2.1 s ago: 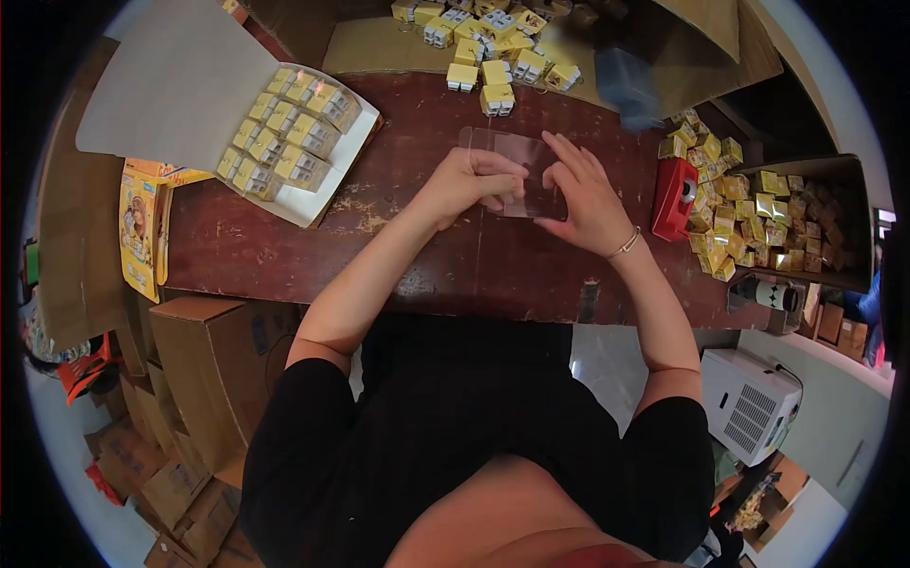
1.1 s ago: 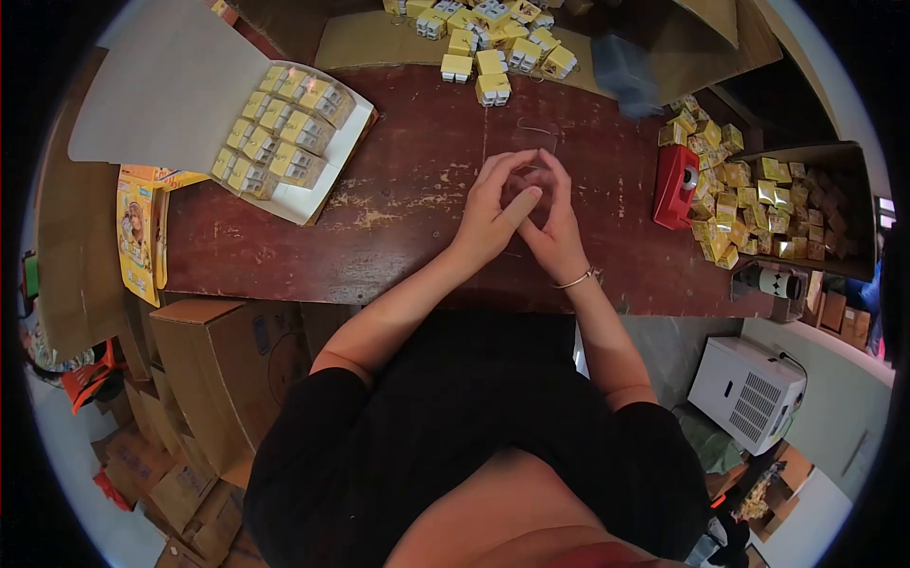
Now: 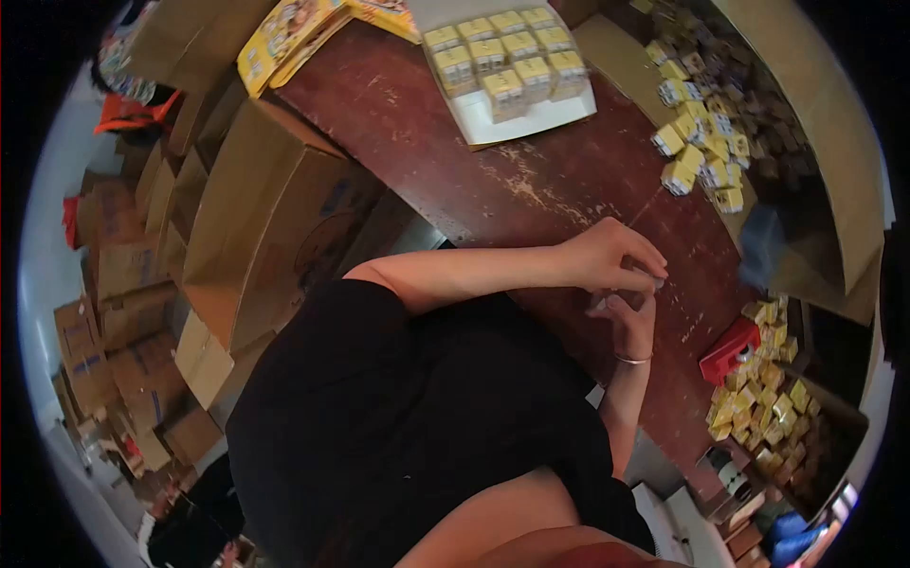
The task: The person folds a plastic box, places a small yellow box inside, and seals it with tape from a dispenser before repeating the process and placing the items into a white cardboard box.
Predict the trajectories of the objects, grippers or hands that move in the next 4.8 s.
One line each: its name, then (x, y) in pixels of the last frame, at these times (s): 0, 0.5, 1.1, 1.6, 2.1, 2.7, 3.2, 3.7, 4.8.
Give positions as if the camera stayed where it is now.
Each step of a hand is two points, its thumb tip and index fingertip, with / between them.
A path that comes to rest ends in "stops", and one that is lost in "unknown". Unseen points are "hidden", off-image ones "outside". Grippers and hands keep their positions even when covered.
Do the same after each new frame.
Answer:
clear plastic folding box: (626, 284) (652, 318) (719, 381) (708, 337) (685, 302) (664, 291) (654, 290) (646, 267) (595, 196)
small yellow box: hidden hidden hidden (750, 394) (691, 359) (702, 305) (697, 302) (660, 286) (581, 212)
left hand: (646, 287)/(658, 275) (663, 317)/(678, 314) (720, 336)/(739, 292) (709, 335)/(711, 329) (683, 311)/(689, 295) (651, 314)/(665, 281) (640, 313)/(657, 282) (645, 270)/(645, 240) (586, 211)/(582, 192)
right hand: (611, 298)/(617, 265) (627, 325)/(645, 295) (704, 398)/(717, 378) (745, 391)/(759, 397) (671, 374)/(689, 355) (694, 314)/(714, 312) (686, 317)/(708, 303) (659, 302)/(671, 298) (685, 180)/(702, 195)

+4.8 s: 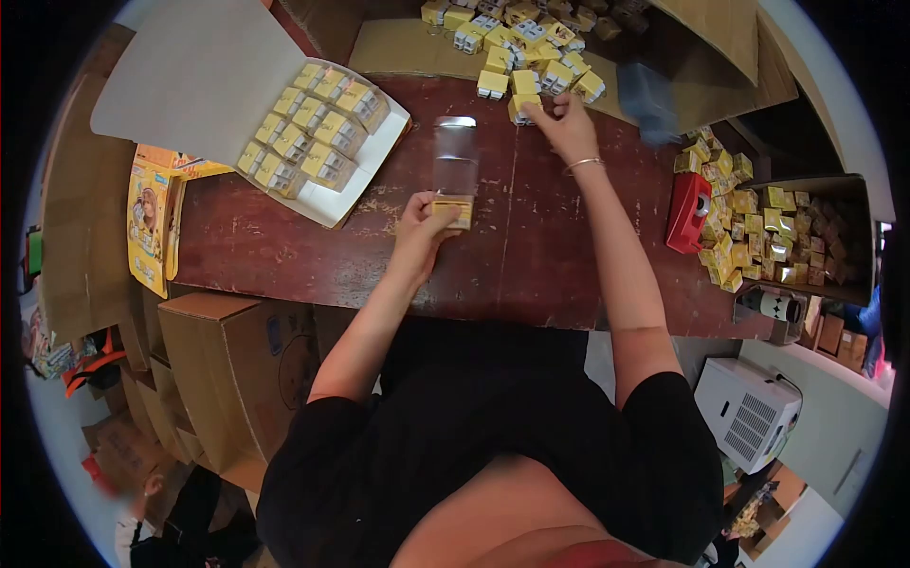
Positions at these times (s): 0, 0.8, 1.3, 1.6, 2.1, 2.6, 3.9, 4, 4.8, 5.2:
clear plastic folding box: (455, 190) (481, 197) (543, 229) (545, 220) (545, 246) (579, 247) (637, 274) (656, 275) (661, 238) (658, 256)
small yellow box: (454, 213) (478, 220) (528, 236) (533, 233) (542, 252) (581, 263) hidden hidden hidden hidden
yellow and white cube keychain: (525, 108) (570, 204) (583, 201) (545, 223) (547, 243) (585, 244) (640, 275) (659, 275) (665, 239) (664, 254)
left hand: (455, 210)/(443, 195) (492, 196)/(491, 187) (549, 254)/(544, 219) (554, 256)/(547, 211) (555, 249)/(566, 222) (589, 236)/(597, 221) (633, 287)/(655, 254) (649, 287)/(673, 264) (657, 250)/(675, 228) (659, 273)/(675, 237)
right hand: (528, 107)/(556, 106) (577, 219)/(564, 180) (609, 209)/(587, 175) (587, 222)/(590, 214) (562, 240)/(561, 241) (558, 264)/(590, 213) (690, 247)/(694, 241) (695, 241)/(696, 238) (687, 272)/(683, 268) (664, 252)/(670, 245)

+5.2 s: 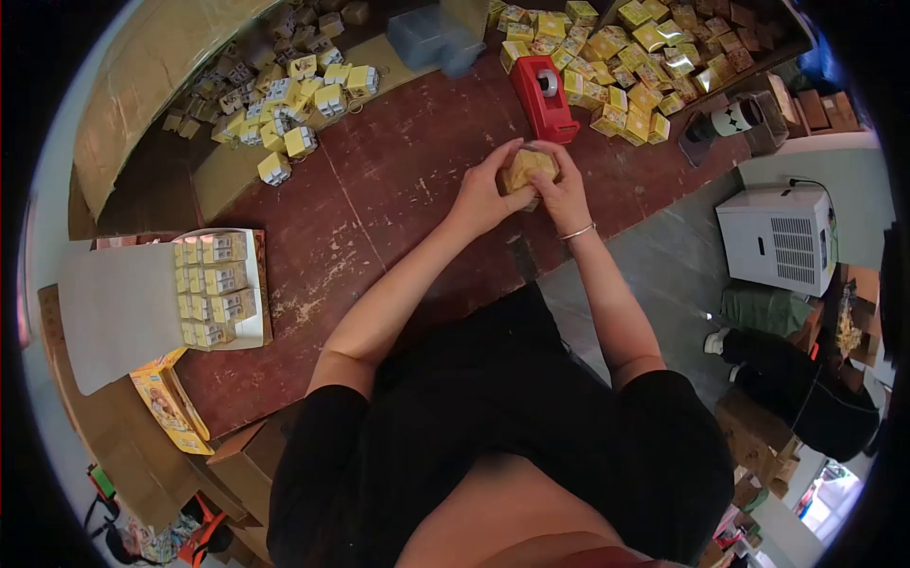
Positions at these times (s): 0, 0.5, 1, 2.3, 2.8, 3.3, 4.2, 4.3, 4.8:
clear plastic folding box: (529, 172) (510, 155) (535, 148) (217, 340) (226, 334) stops
clear plastic folding box: hidden hidden hidden hidden hidden hidden (370, 51) (340, 162) (366, 221)
small yellow box: hidden (503, 144) (533, 136) hidden hidden hidden hidden hidden hidden
yellow and white cube keychain: (530, 166) (523, 167) (541, 165) (215, 340) stops
left hand: (532, 191)/(523, 144) (517, 154)/(509, 130) (546, 157)/(541, 131) (218, 347)/(198, 352) (258, 312)/(246, 299) (253, 263)/(247, 247) (284, 203)/(299, 188) (316, 187)/(334, 176) (378, 233)/(377, 224)
right hand: (525, 166)/(533, 152) (569, 139)/(571, 126) (579, 140)/(578, 140) (330, 313)/(302, 303) (274, 306)/(243, 301) (283, 292)/(257, 285) (377, 65)/(378, 56) (374, 153)/(368, 152) (406, 236)/(355, 199)

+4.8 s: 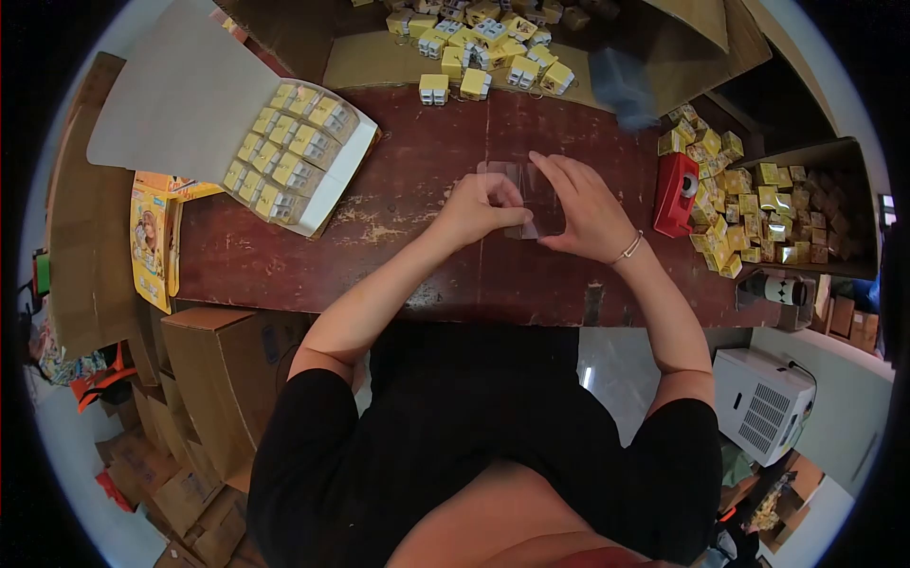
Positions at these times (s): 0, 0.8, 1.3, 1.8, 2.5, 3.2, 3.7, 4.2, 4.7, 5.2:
clear plastic folding box: (520, 197) (544, 208) (553, 255) (559, 261) (569, 266) (558, 197) (532, 187) (503, 200) (491, 202) (507, 199)
small yellow box: hidden hidden hidden hidden hidden (718, 145) (633, 186) (597, 203) (524, 193) (484, 201)
left hand: (521, 213)/(520, 205) (535, 218)/(541, 197) (556, 232)/(565, 218) (561, 228)/(569, 216) (565, 249)/(578, 231) (560, 193)/(560, 169) (532, 200)/(535, 177) (504, 205)/(503, 181) (500, 222)/(482, 180) (487, 194)/(483, 164)
right hand: (546, 233)/(537, 175) (551, 229)/(565, 188) (538, 258)/(544, 220) (544, 264)/(546, 224) (552, 266)/(553, 232) (708, 137)/(727, 145) (645, 202)/(635, 167) (600, 211)/(592, 184) (537, 204)/(523, 171) (516, 202)/(503, 193)

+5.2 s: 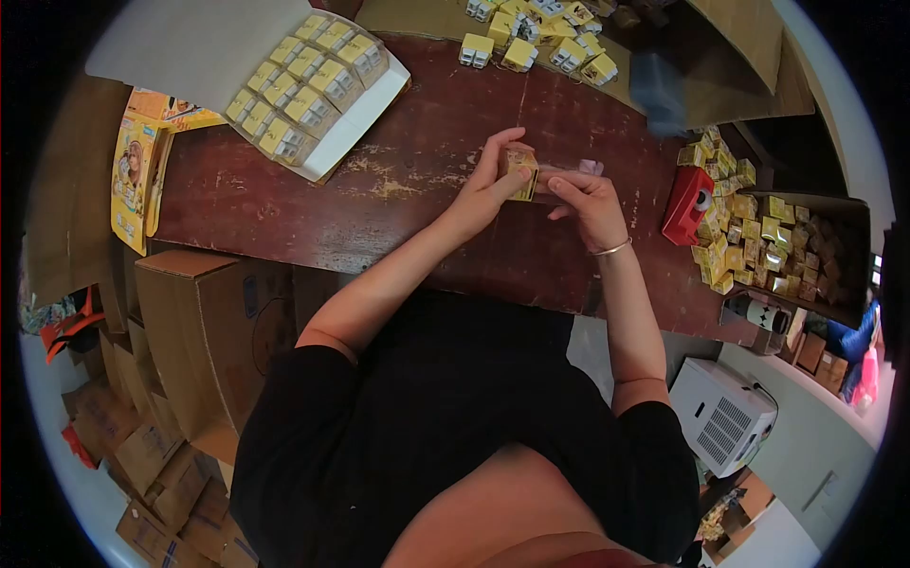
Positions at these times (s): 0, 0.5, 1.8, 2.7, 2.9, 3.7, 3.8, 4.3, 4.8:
clear plastic folding box: (543, 177) (530, 173) (448, 155) (514, 187) (531, 187) (546, 194) (562, 196) (585, 212) (622, 230)
small yellow box: (519, 175) (506, 167) (444, 179) (495, 206) (517, 205) (544, 215) (561, 214) (581, 227) (617, 249)
yellow and white cube keychain: (519, 55) (519, 55) (543, 176) (564, 162) (533, 181) (542, 187) (558, 188) (580, 206) (615, 220)
left hand: (526, 169)/(524, 136) (513, 157)/(506, 117) (442, 141)/(466, 145) (522, 207)/(528, 180) (540, 215)/(540, 178) (554, 191)/(563, 170) (568, 186)/(573, 165) (595, 192)/(605, 178) (626, 238)/(642, 204)
right hand: (552, 182)/(538, 170) (542, 170)/(527, 164) (558, 194)/(528, 176) (586, 178)/(566, 141) (577, 183)/(562, 155) (556, 209)/(565, 180) (531, 217)/(574, 169) (559, 221)/(601, 181) (592, 246)/(633, 212)

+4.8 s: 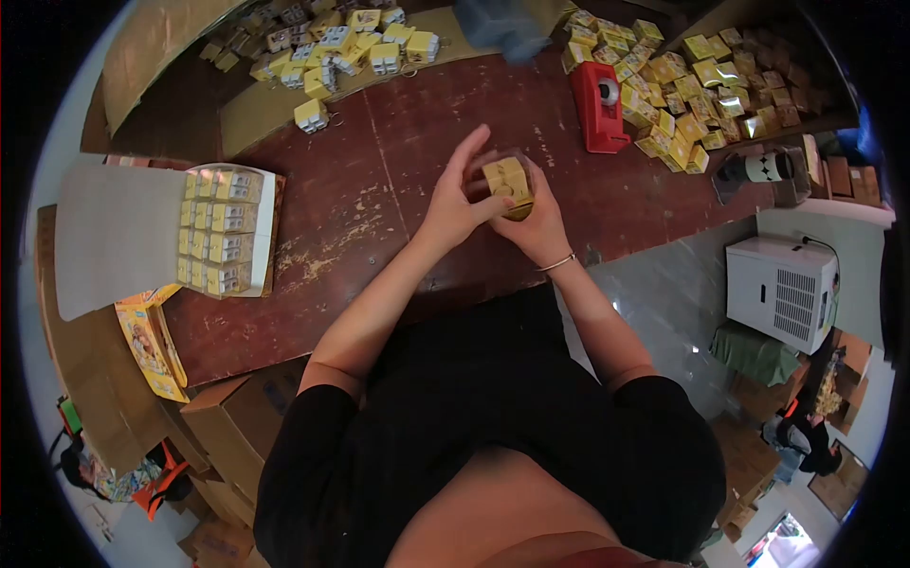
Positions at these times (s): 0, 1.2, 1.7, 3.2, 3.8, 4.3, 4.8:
clear plastic folding box: (508, 186) (583, 155) (589, 159) (451, 180) (241, 199) (241, 190) (243, 191)
small yellow box: (515, 207) hidden (571, 160) (452, 164) hidden hidden hidden
yellow and white cube keychain: (505, 177) (584, 155) (605, 159) (452, 205) (240, 198) (236, 188) (237, 190)
left hand: (511, 192)/(505, 149) (576, 166)/(585, 132) (570, 159)/(567, 116) (413, 174)/(439, 163) (262, 200)/(240, 197) (260, 201)/(238, 188) (359, 139)/(379, 133)
right hand: (492, 219)/(516, 158) (590, 168)/(584, 172) (601, 166)/(599, 142) (459, 186)/(456, 147) (393, 253)/(368, 234) (480, 24)/(506, 18) (444, 131)/(439, 124)

